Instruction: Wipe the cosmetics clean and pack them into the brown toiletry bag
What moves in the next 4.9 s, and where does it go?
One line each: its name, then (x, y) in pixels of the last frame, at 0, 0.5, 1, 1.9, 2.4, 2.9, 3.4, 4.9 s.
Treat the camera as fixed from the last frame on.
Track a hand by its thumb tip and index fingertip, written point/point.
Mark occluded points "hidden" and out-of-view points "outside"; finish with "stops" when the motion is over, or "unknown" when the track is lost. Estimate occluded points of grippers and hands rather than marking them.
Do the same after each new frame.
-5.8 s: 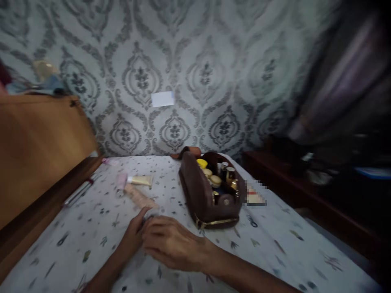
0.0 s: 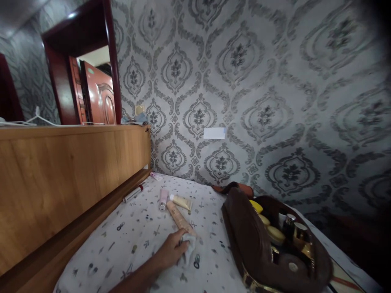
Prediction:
white wipe: (189, 247) (186, 242) (174, 221) (157, 208) hidden hidden hidden hidden
small pink patterned tube: (156, 177) (156, 177) (156, 177) (156, 177) (156, 177) (156, 177) (157, 173) (162, 194)
left hand: (188, 242)/(191, 242) (189, 239)/(191, 237) (175, 218)/(176, 217) (162, 205)/(158, 198) unknown

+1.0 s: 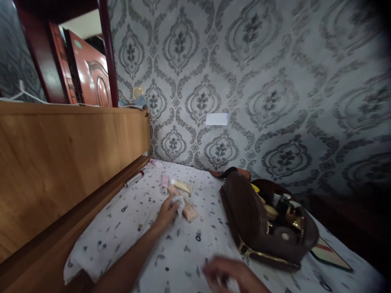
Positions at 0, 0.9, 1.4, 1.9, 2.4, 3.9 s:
white wipe: (178, 203) (160, 193) hidden hidden hidden hidden
small pink patterned tube: (155, 162) (155, 162) (155, 162) (155, 162) (158, 160) (165, 179)
left hand: (180, 201)/(180, 200) (165, 190)/(161, 184) unknown
right hand: (204, 255)/(198, 245) (189, 214)/(184, 201) (183, 212)/(185, 219) (184, 208)/(188, 218) (183, 213)/(186, 220) (182, 212)/(186, 222)

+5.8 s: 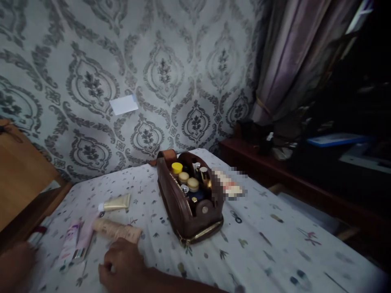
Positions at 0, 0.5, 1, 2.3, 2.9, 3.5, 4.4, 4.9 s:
white wipe: hidden hidden hidden (86, 249) (88, 253) (95, 254) (119, 246) (120, 244)
silver bottle with red band: hidden hidden hidden (128, 247) (130, 245) (133, 241) (137, 223) (139, 214)
right hand: (99, 272)/(105, 274) (81, 292)/(100, 282) (96, 265)/(100, 233) (128, 261)/(128, 261) (127, 278)/(131, 261) (127, 274)/(133, 252) (130, 264)/(131, 241) (139, 260)/(138, 236)

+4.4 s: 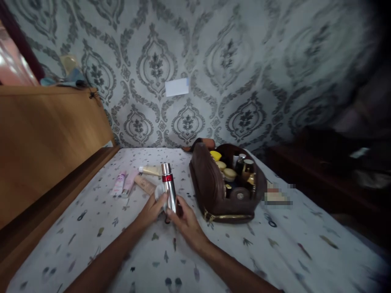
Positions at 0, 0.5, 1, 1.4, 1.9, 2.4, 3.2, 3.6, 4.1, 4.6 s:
white wipe: (160, 195) (161, 194) (185, 183) (207, 174) (206, 174) (206, 174) (207, 174) (206, 174) (206, 174) (199, 178)
silver bottle with red band: (169, 189) (176, 182) (206, 181) (271, 181) (267, 180) (219, 160) (211, 171) (212, 177) hidden hidden
left hand: (169, 192)/(171, 196) (169, 193)/(168, 188) unknown
right hand: (167, 208)/(167, 196) (178, 207)/(178, 192) (242, 215)/(237, 191) (350, 204)/(312, 183) (321, 193)/(313, 176) (241, 162)/(237, 160) (226, 174)/(221, 170) (227, 182)/(223, 174) (231, 183)/(224, 182) (260, 173)/(248, 171)

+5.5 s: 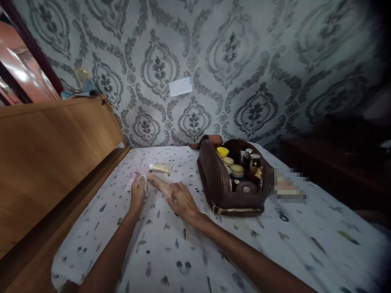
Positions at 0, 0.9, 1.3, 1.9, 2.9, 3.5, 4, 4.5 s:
white wipe: (143, 183) (142, 182) (144, 189) (142, 192) (151, 195) (172, 200) (157, 197) hidden
large peach cosmetic tube: (161, 185) (160, 185) (162, 188) (160, 190) (163, 198) (179, 182) (165, 192) (162, 194)
left hand: (143, 176)/(147, 177) (146, 178)/(143, 177) (149, 176)/(147, 178) (143, 176)/(144, 180) (143, 175)/(154, 181) (175, 191)/(177, 188) (153, 176)/(162, 179) unknown
right hand: (168, 199)/(167, 190) (166, 190)/(166, 186) (169, 200)/(166, 190) (169, 198)/(166, 190) (165, 200)/(168, 204) (175, 188)/(178, 187) (166, 202)/(165, 193) (167, 196)/(165, 197)

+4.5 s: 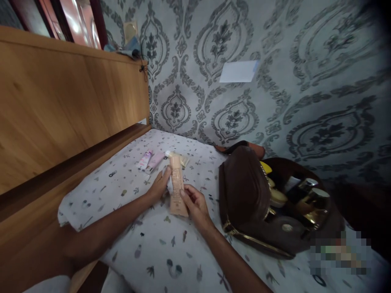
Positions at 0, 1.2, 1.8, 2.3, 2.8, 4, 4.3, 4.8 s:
white wipe: hidden (175, 185) (172, 185) (164, 182) (160, 173) (165, 179) (167, 181) (168, 186)
large peach cosmetic tube: (177, 186) (196, 175) (198, 175) (197, 178) (196, 181) (173, 183) (183, 183) (181, 183)
right hand: (181, 190)/(177, 189) (193, 186)/(191, 173) (197, 183)/(194, 174) (206, 180)/(195, 172) (215, 178)/(199, 177) (177, 206)/(180, 197) (181, 200)/(183, 194) (182, 204)/(182, 185)

